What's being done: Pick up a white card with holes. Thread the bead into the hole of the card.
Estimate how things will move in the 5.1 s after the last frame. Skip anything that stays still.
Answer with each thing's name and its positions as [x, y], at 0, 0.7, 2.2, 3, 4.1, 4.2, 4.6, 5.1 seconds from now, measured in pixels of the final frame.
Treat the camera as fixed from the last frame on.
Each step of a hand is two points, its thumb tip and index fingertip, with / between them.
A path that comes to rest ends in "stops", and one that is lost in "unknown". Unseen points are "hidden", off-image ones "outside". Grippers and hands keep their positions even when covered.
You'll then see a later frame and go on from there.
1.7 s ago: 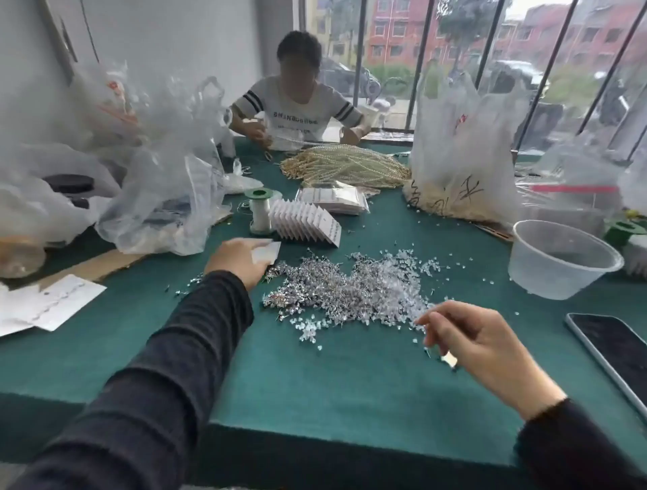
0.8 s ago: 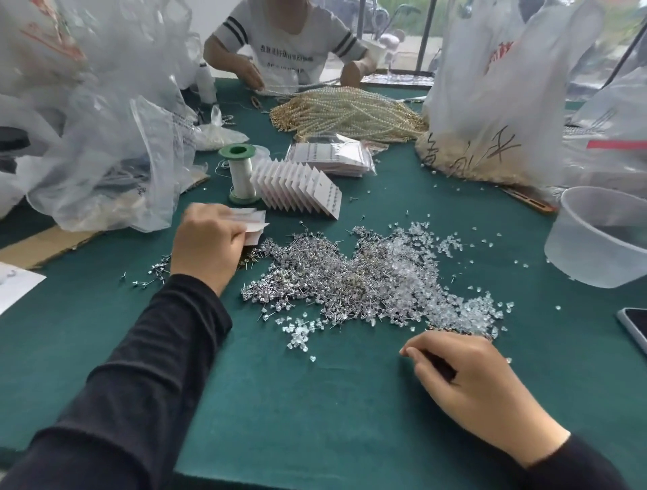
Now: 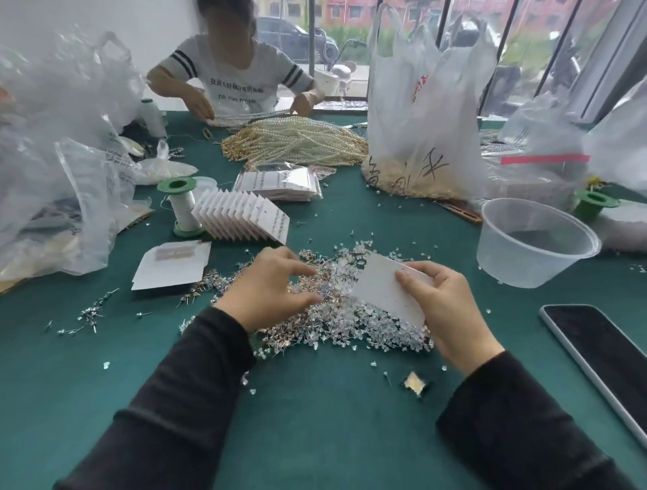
white card with holes: [390, 289] [372, 308] [367, 312] [369, 310] [319, 252] [321, 255] [325, 259] [329, 264]
left hand: [324, 297]/[321, 273] [316, 299]/[311, 294] [335, 297]/[336, 292] [338, 299]/[339, 296] [316, 275]/[321, 289] [317, 278]/[321, 290] [322, 282]/[326, 293] [327, 287]/[331, 299]
right hand: [393, 270]/[392, 269] [367, 287]/[367, 288] [362, 291]/[362, 292] [363, 290]/[363, 291] [383, 305]/[380, 307] [383, 306]/[383, 310] [390, 301]/[384, 302] [360, 290]/[357, 286]

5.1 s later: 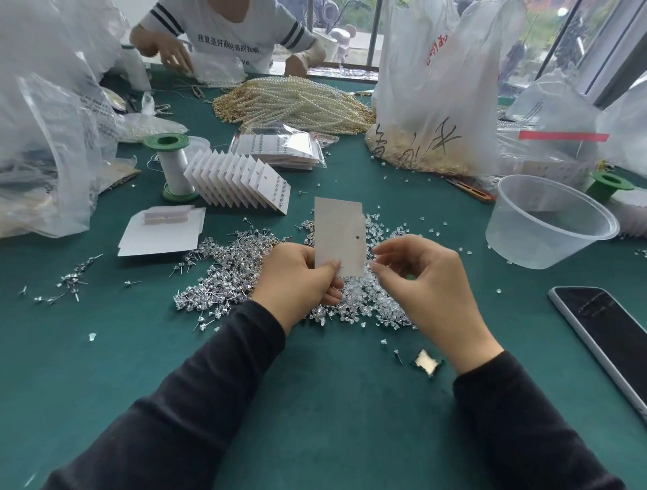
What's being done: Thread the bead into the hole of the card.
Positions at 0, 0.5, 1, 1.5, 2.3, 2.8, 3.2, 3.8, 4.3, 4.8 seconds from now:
white card with holes: [340, 236] [344, 236] [344, 238] [344, 236] [348, 234] [358, 229] [414, 220] [366, 272] [360, 277] [369, 272]
small silver bead stud: hidden hidden hidden hidden hidden hidden hidden [346, 254] [361, 259] [367, 261]
left hand: [335, 261]/[341, 273] [339, 264]/[343, 279] [336, 264]/[341, 283] [332, 261]/[324, 285] [339, 260]/[329, 285] [365, 249]/[347, 285] [324, 268]/[319, 262] [346, 263]/[345, 257] [351, 261]/[363, 248] [359, 260]/[370, 251]
right hand: [373, 265]/[370, 261] [353, 270]/[351, 270] [353, 273]/[352, 275] [350, 274]/[351, 285] [353, 273]/[354, 280] [363, 269]/[361, 274] [412, 243]/[418, 233] [388, 260]/[382, 254] [373, 269]/[366, 259] [365, 268]/[344, 252]

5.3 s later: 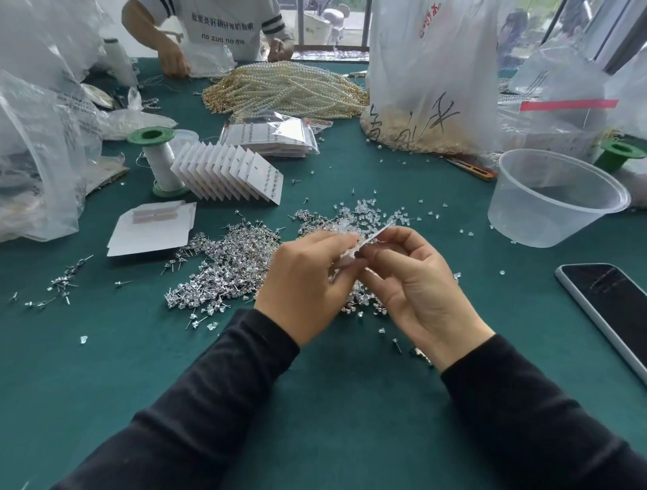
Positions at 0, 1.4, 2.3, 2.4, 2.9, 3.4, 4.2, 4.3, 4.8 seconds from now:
white card with holes: [360, 249] [343, 276] [343, 283] [344, 284] [344, 284] [346, 283] [342, 289] [344, 290] [416, 246]
left hand: [358, 259]/[359, 240] [345, 245]/[335, 264] [350, 252]/[327, 281] [351, 253]/[324, 281] [353, 253]/[324, 282] [353, 253]/[332, 280] [348, 254]/[320, 283] [349, 258]/[318, 287] [336, 272]/[323, 252]
right hand: [361, 253]/[376, 236] [362, 253]/[367, 251] [350, 266]/[358, 268] [349, 266]/[359, 267] [353, 264]/[358, 263] [348, 266]/[358, 271] [355, 267]/[353, 267] [352, 271]/[351, 270] [396, 241]/[391, 226]

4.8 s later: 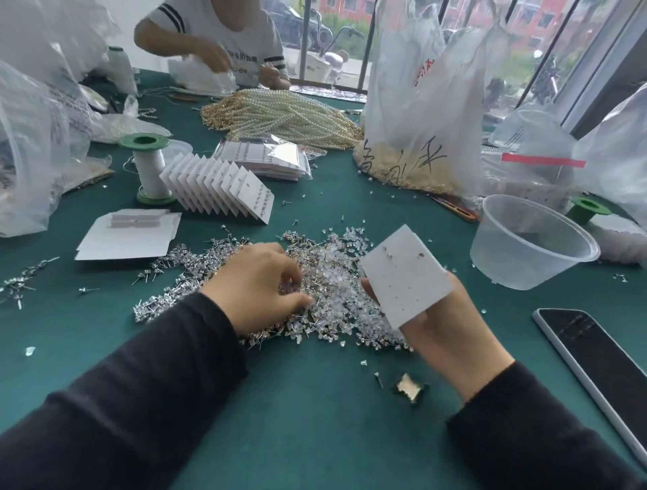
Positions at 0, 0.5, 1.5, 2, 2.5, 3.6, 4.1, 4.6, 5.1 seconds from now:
white card with holes: [405, 276] [401, 291] [369, 313] [361, 314] [358, 313] [358, 302] [335, 260] [314, 266] [331, 297]
small silver bead stud: [388, 255] [377, 266] hidden hidden [359, 276] hidden hidden hidden hidden
small silver bead stud: [391, 259] [382, 272] hidden hidden [358, 288] hidden hidden hidden hidden
small silver bead stud: hidden [302, 267] [359, 303] [356, 294] [350, 296] hidden hidden hidden hidden
left hand: [321, 296]/[309, 276] [303, 262]/[300, 268] [357, 310]/[367, 303] [349, 302]/[361, 295] [348, 296]/[355, 297] [389, 331]/[384, 305] [328, 261]/[313, 287] [308, 251]/[310, 271] [325, 284]/[325, 293]
right hand: [386, 269]/[382, 254] [419, 291]/[385, 263] [353, 308]/[336, 290] [358, 304]/[337, 291] [364, 304]/[341, 289] [348, 299]/[366, 287] [374, 277]/[379, 266] [386, 292]/[379, 294] [413, 273]/[412, 273]

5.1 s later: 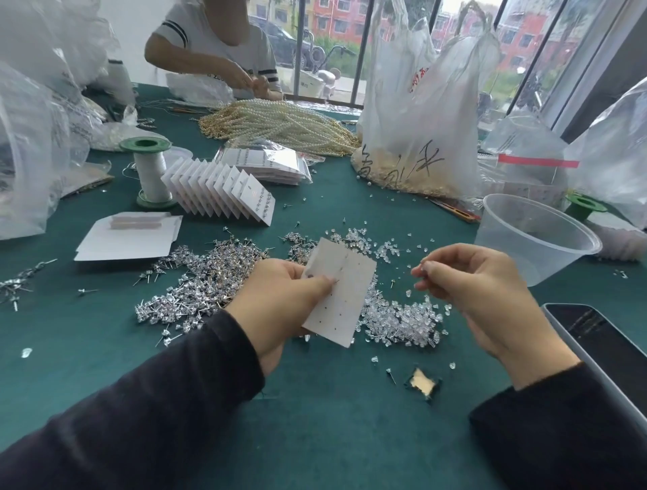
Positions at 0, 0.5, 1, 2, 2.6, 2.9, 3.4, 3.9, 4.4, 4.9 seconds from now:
white card with holes: [339, 292] [359, 324] [357, 327] [358, 332] [355, 327] [358, 328] [408, 295] [408, 296] [401, 298] [400, 297]
small silver bead stud: hidden hidden hidden hidden hidden hidden [387, 276] [376, 286] [367, 289] [367, 292]
small silver bead stud: hidden hidden hidden hidden hidden hidden [392, 281] [385, 289] [376, 291] [377, 293]
small silver bead stud: hidden hidden hidden hidden hidden hidden [397, 287] [394, 291] [386, 293] [386, 294]
left hand: [332, 279]/[333, 287] [355, 307]/[359, 322] [353, 307]/[346, 329] [347, 307]/[341, 334] [350, 305]/[346, 332] [377, 299]/[353, 333] [321, 286]/[324, 287] [329, 274]/[326, 273] [334, 282]/[340, 283] [318, 279]/[317, 261]
right hand: [420, 267]/[419, 266] [404, 283]/[403, 276] [364, 318]/[358, 316] [359, 325]/[352, 326] [364, 323]/[361, 327] [368, 318]/[364, 322] [398, 289]/[392, 289] [399, 303]/[384, 280] [388, 307]/[370, 282] [391, 305]/[376, 289]

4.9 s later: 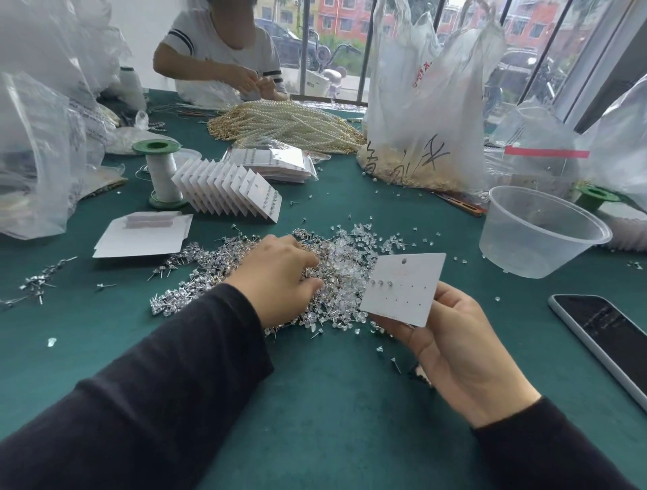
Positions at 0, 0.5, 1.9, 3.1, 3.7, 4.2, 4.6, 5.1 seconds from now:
white card with holes: [403, 288] [406, 284] [404, 267] [376, 262] [373, 282] [381, 279] [373, 258] [347, 243]
small silver bead stud: [371, 283] [373, 283] [370, 266] [340, 261] hidden hidden hidden hidden
small silver bead stud: [380, 284] [382, 284] [379, 266] [351, 260] hidden hidden hidden hidden
small silver bead stud: [389, 285] [393, 285] [389, 266] [363, 261] hidden hidden hidden hidden
small silver bead stud: hidden hidden [314, 282] [349, 241] [363, 268] hidden hidden hidden
left hand: [323, 273]/[323, 256] [310, 285]/[318, 285] [317, 279]/[317, 280] [343, 251]/[353, 235] [352, 261]/[371, 256] [383, 282]/[386, 261] [347, 261]/[373, 243] [338, 248]/[319, 274]
right hand: [394, 296]/[380, 280] [397, 296]/[383, 280] [397, 279]/[384, 261] [375, 268]/[350, 252] [346, 296]/[329, 271] [351, 291]/[330, 267] [361, 273]/[345, 269] [389, 254]/[386, 253]

